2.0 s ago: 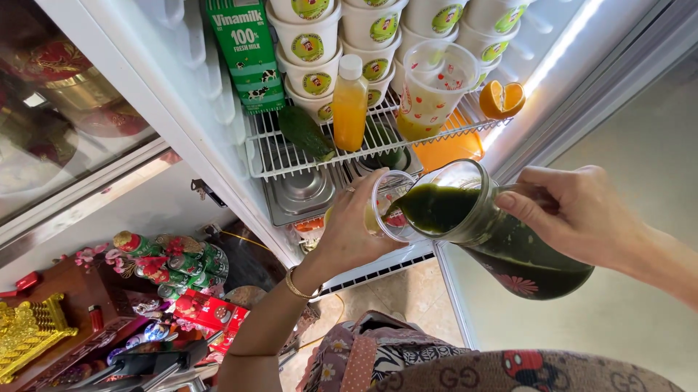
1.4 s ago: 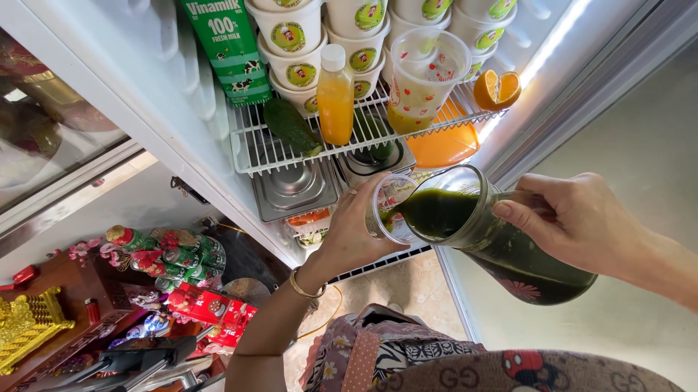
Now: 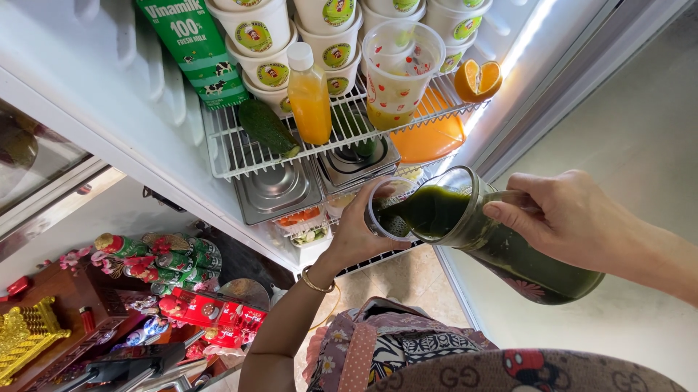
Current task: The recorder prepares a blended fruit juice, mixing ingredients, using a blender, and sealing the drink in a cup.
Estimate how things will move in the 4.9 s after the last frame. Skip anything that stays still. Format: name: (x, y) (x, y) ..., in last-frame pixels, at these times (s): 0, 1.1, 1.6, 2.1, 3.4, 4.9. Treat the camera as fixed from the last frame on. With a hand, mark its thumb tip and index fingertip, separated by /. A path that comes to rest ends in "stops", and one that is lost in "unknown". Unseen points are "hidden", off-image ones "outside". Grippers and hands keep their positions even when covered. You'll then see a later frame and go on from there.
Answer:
glass pitcher with pink flower print: (510, 242) outside outside outside hidden hidden
clear plastic cup: (390, 210) (403, 108) (369, 171) (361, 175) (346, 205) outside
stack of white lidded tubs: outside outside outside outside (530, 43) outside
left hand: (410, 249)/(391, 177) (421, 150)/(401, 36) (389, 217)/(360, 123) (381, 216)/(351, 131) (361, 247)/(340, 167) outside
right hand: (485, 211)/(516, 214) outside unknown

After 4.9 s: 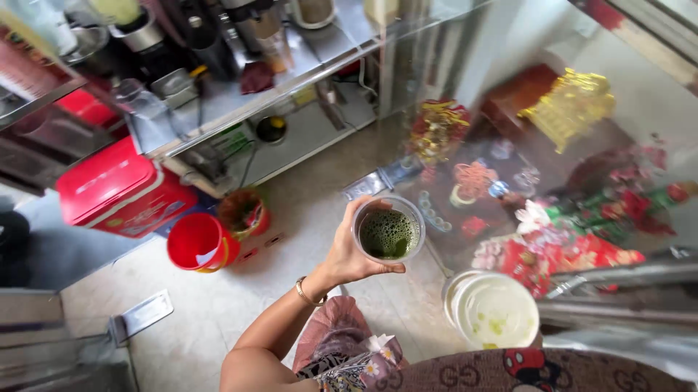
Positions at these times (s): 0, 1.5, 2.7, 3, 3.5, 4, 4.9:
clear plastic cup: (388, 231) (62, 148) (50, 195) (51, 198) (45, 198) (47, 197) (58, 179)
stack of white lidded tubs: (492, 310) (232, 107) stops
white plastic ice scoop: hidden hidden (75, 180) (75, 180) (96, 183) (123, 198) (56, 154)
left hand: (401, 275)/(380, 200) (87, 145)/(37, 148) (66, 194)/(32, 196) (66, 197)/(32, 204) (62, 200)/(27, 198) (63, 199)/(30, 193) (75, 181)/(38, 176)
right hand: (500, 384)/(483, 367) (189, 138)/(188, 143) (118, 189)/(111, 193) (123, 190)/(116, 192) (112, 182)/(116, 181) (140, 188)/(144, 193) (85, 140)/(87, 148)

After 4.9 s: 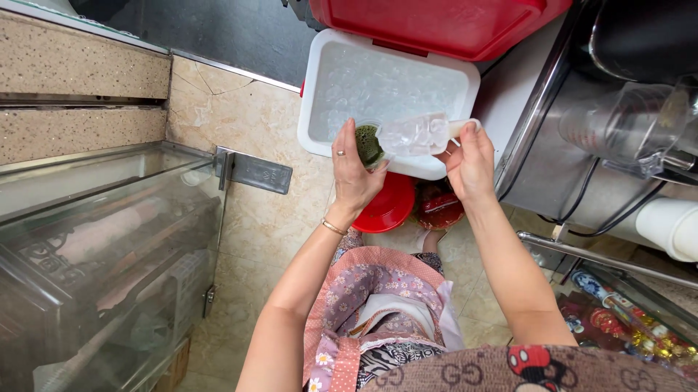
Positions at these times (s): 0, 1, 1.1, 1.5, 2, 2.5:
clear plastic cup: (369, 146) (381, 167) (369, 171) (321, 183) (326, 172) (370, 155)
white plastic ice scoop: (421, 134) (463, 156) (444, 137) (367, 119) (395, 125) (423, 161)
left hand: (383, 160)/(349, 120) (398, 177)/(351, 148) (387, 182)/(340, 150) (339, 194)/(291, 164) (346, 182)/(294, 153) (390, 164)/(345, 129)
right hand: (473, 123)/(454, 125) (513, 166)/(500, 161) (481, 141)/(472, 143) (390, 109)/(388, 115) (433, 120)/(424, 120) (478, 158)/(465, 152)

